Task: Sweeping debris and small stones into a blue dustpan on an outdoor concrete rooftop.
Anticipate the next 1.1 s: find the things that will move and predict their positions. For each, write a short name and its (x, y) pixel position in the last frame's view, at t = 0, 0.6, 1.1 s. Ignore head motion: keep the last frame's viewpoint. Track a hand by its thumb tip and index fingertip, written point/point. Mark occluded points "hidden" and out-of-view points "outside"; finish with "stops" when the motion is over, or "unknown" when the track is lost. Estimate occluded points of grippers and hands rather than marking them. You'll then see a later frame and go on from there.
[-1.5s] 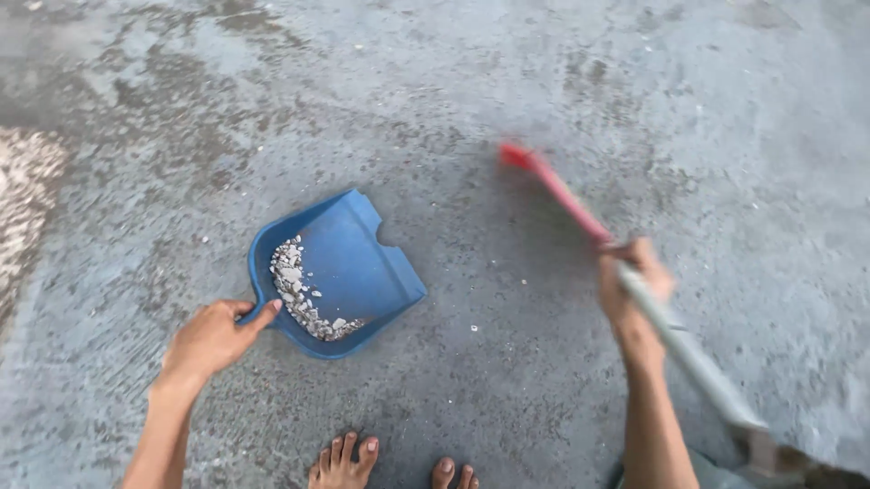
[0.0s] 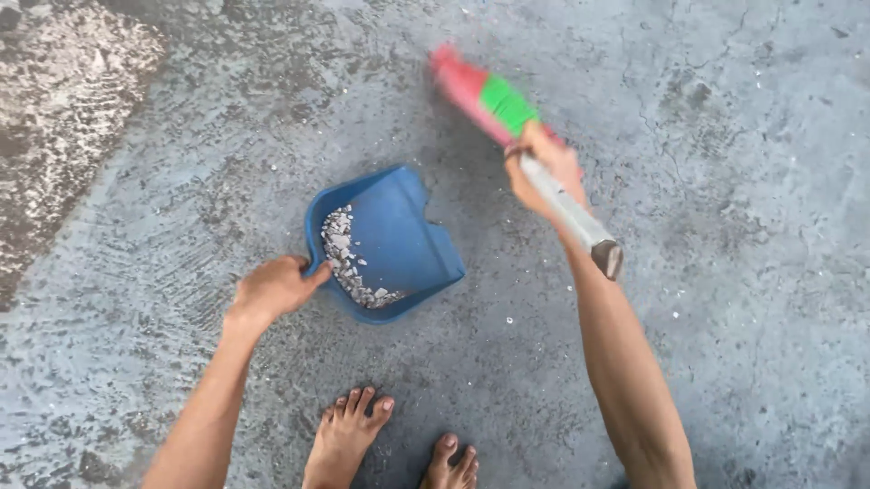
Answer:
blue plastic dustpan: (383, 244) (352, 272) (230, 299)
red and green broom with white handle: (523, 152) (404, 122) (351, 114)
pile of small gray stones: (344, 262) (313, 296) (192, 334)
left hand: (331, 269)/(306, 274) (296, 300)/(272, 305) (148, 362)/(136, 381)
right hand: (513, 154)/(526, 158) (400, 130)/(420, 127) (349, 87)/(377, 104)

